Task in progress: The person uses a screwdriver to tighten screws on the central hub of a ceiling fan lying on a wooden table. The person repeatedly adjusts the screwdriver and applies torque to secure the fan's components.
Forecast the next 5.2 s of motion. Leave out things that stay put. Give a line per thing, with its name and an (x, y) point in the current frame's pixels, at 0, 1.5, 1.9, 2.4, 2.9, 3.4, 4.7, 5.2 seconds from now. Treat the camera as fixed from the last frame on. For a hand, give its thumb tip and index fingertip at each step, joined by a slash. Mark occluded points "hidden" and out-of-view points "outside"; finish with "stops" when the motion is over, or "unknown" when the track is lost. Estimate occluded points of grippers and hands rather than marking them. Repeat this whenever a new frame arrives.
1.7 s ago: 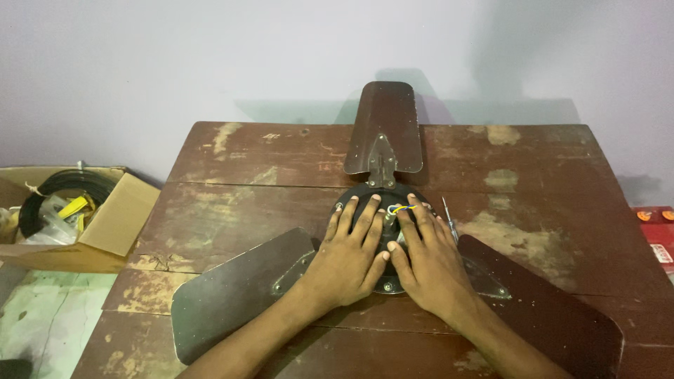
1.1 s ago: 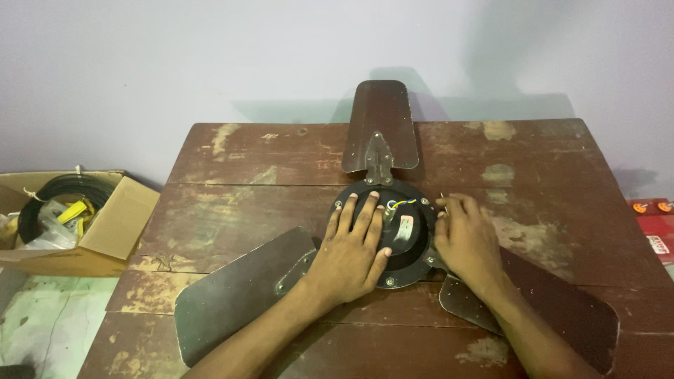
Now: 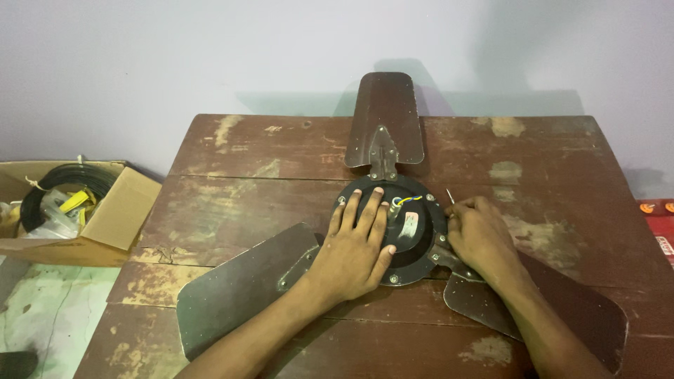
screwdriver with red cap: (456, 210) (443, 218) (450, 209) (453, 208) (451, 207) (455, 200) (462, 224) (463, 205)
left hand: (390, 248)/(382, 205) (421, 285)/(421, 252) (415, 285)/(423, 259) (412, 288)/(421, 262) (415, 289)/(421, 262) (410, 287)/(421, 265) (412, 252)/(427, 222) (422, 247)/(431, 226)
right hand: (454, 223)/(452, 214) (446, 223)/(442, 205) (449, 210)/(452, 197) (452, 203)/(457, 199) (450, 198)/(454, 195) (455, 206)/(451, 193) (460, 238)/(443, 232) (455, 217)/(442, 219)

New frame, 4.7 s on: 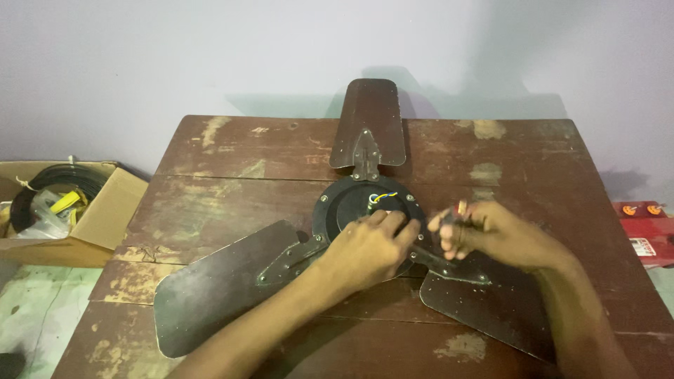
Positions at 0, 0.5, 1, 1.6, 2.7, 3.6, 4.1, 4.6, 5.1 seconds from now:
screwdriver with red cap: (448, 222) (449, 204) (450, 202) (445, 206) stops
left hand: (399, 249)/(413, 220) (409, 245)/(417, 224) (407, 245)/(418, 221) (415, 230)/(429, 198) (409, 225)/(433, 198) (432, 224)/(425, 217) (429, 224)/(426, 216) (427, 228)/(427, 216) (437, 225)/(427, 220)
right hand: (446, 236)/(430, 230) (442, 216)/(429, 218) (440, 220)/(432, 217) (439, 224)/(437, 211) (441, 223)/(436, 213) (432, 225)/(427, 213) (436, 224)/(430, 212) (430, 225)/(431, 209) (436, 221)/(438, 207)

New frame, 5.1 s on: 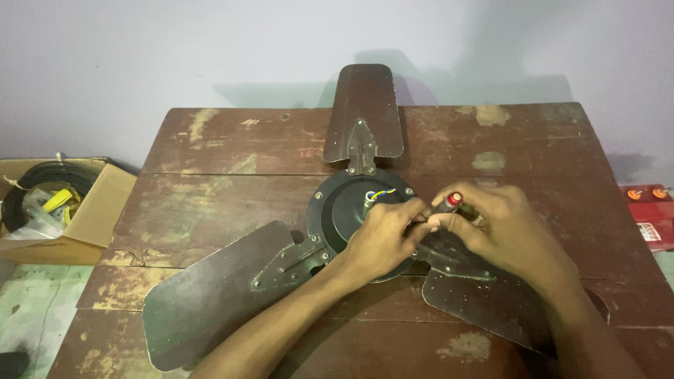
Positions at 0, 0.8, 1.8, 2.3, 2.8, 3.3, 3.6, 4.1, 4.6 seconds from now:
left hand: (436, 226)/(425, 220) (424, 228)/(422, 221) (424, 226)/(427, 219) (426, 225)/(424, 222) (421, 224)/(424, 223) (426, 227)/(422, 223) (430, 227)/(422, 220) stops
right hand: (435, 223)/(437, 207) (434, 220)/(424, 200) (438, 219)/(429, 207) (430, 219)/(429, 203) (427, 219)/(429, 205) (431, 220)/(428, 206) (433, 217)/(428, 206) (447, 218)/(430, 211) (442, 221)/(437, 202)

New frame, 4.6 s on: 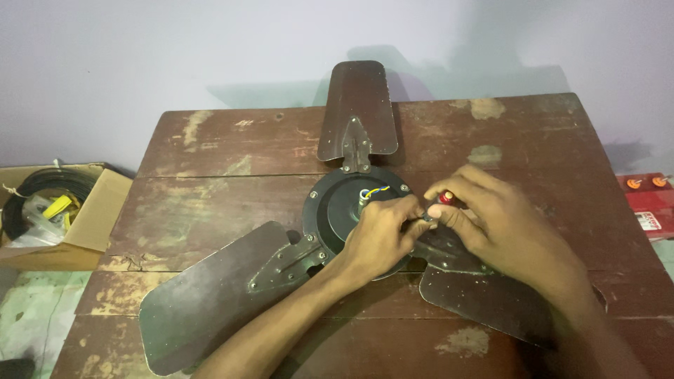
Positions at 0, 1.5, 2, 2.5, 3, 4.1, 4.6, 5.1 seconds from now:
left hand: (427, 224)/(419, 219) (434, 226)/(430, 213) (429, 224)/(430, 209) (430, 231)/(430, 216) stops
right hand: (436, 216)/(431, 197) (433, 220)/(424, 185) (432, 216)/(427, 181) (428, 224)/(437, 201) (430, 224)/(427, 200) (435, 223)/(438, 195) stops

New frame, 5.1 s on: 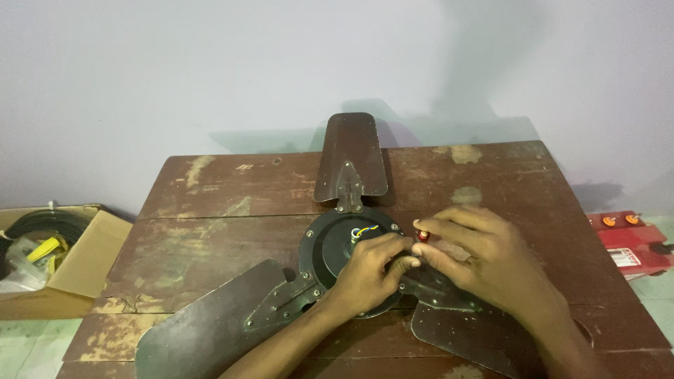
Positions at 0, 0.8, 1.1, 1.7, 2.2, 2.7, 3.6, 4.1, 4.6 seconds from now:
right hand: (422, 251)/(423, 225) (420, 255)/(417, 229) (422, 256)/(420, 236) (422, 256)/(422, 235) (424, 256)/(424, 236) (423, 263)/(416, 243) (430, 260)/(419, 235) (425, 263)/(414, 237) (448, 249)/(412, 239)

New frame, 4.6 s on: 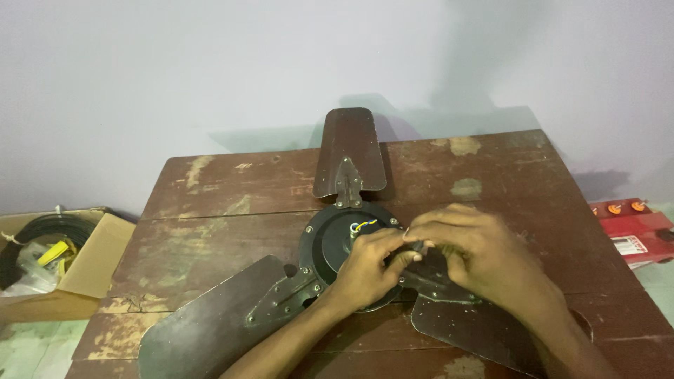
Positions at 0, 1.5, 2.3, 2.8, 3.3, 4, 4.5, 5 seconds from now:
right hand: (445, 245)/(408, 236) (419, 241)/(415, 227) (424, 241)/(421, 220) (423, 239)/(426, 223) (425, 236)/(425, 221) (426, 238)/(421, 222) (430, 236)/(421, 217) (431, 231)/(424, 215)

